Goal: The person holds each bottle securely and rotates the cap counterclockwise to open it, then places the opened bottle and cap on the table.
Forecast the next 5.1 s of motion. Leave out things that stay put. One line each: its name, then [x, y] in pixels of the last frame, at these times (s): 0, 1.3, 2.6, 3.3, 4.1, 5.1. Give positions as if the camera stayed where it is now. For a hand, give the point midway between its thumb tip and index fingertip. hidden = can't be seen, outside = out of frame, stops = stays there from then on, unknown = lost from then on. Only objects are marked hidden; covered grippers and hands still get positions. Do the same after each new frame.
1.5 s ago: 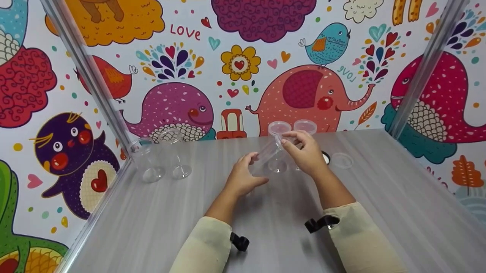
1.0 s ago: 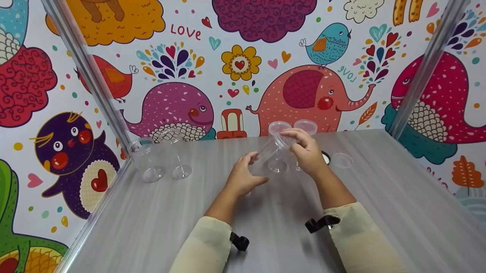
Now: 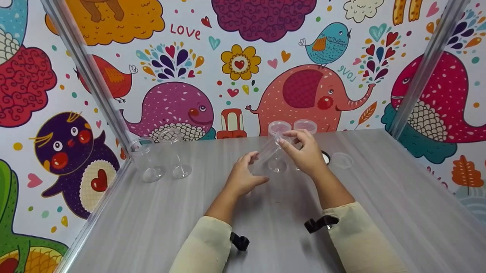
clear plastic bottle: [267, 152] [266, 152] [266, 153] [267, 152] [264, 153] [206, 145]
clear plastic cap: [283, 140] [284, 139] [284, 140] [283, 139] [287, 136] [303, 129]
left hand: [264, 168] [264, 168] [264, 168] [264, 168] [263, 168] [209, 160]
right hand: [281, 142] [283, 140] [281, 141] [284, 141] [284, 138] [304, 134]

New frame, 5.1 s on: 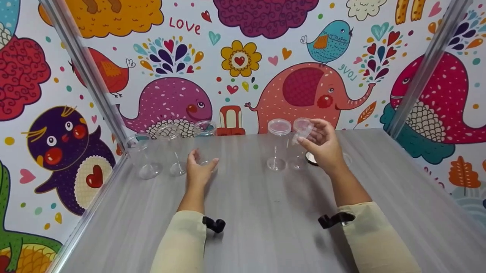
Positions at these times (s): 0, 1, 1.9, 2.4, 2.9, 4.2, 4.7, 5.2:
clear plastic cap: [303, 127] [357, 145] [359, 160] hidden hidden hidden hidden hidden
clear plastic bottle: [278, 147] [278, 147] [278, 147] [278, 147] [278, 147] [280, 145] [264, 145] [260, 150]
clear plastic cap: [279, 125] [279, 125] [279, 125] [279, 125] [279, 125] [279, 125] [265, 122] [269, 133]
left hand: [207, 157] [203, 160] [199, 160] [197, 154] [224, 151] [275, 153] [260, 150] [253, 158]
right hand: [304, 133] [361, 143] [366, 163] [360, 141] [338, 131] [327, 131] [322, 131] [303, 133]

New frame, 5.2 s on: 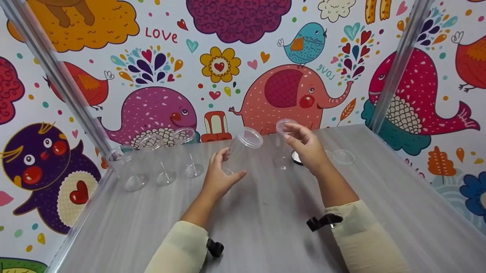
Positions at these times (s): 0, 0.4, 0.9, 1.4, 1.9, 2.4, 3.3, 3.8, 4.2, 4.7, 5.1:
clear plastic cap: [250, 137] [263, 139] [265, 140] [263, 140] stops
right hand: [284, 134] [269, 132] [258, 136] [256, 138] [256, 142] [259, 136] stops

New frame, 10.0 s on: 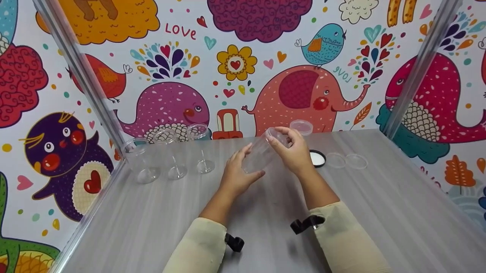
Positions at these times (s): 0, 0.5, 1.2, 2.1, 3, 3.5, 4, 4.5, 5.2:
clear plastic bottle: [259, 152] [259, 153] [259, 152] [259, 152] [238, 145] [228, 148] stops
clear plastic cap: [276, 137] [275, 138] [276, 137] [275, 137] [275, 135] [285, 141] [334, 149] [349, 160] [352, 175]
left hand: [259, 161] [258, 161] [258, 161] [258, 161] [238, 158] [229, 157] [228, 158] [227, 161] [226, 162]
right hand: [271, 137] [274, 139] [271, 137] [271, 137] [273, 136] [289, 141] [332, 147] [350, 162] [351, 180]

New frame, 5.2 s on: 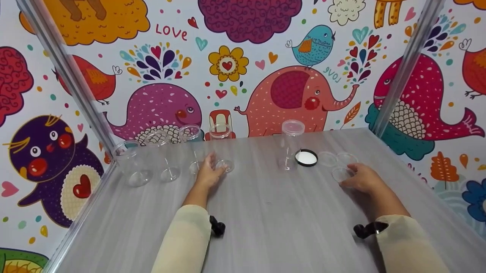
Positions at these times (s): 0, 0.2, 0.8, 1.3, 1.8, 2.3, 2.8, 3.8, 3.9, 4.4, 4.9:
clear plastic bottle: [289, 148] [289, 148] [289, 148] [289, 148] [278, 153] [260, 158] [249, 160] [249, 162] stops
clear plastic cap: [293, 127] [293, 127] [293, 127] [293, 127] [285, 128] [272, 134] [261, 139] [261, 143] [261, 143] [266, 148] [265, 150]
left hand: [220, 163] [220, 162] [220, 166] [220, 171] [221, 174] [233, 171] [246, 167] [248, 169] stops
right hand: [342, 178] [340, 173] [310, 148] [296, 137] [285, 139] [270, 144] [260, 150] [257, 155] [258, 155] [262, 148] [261, 151]

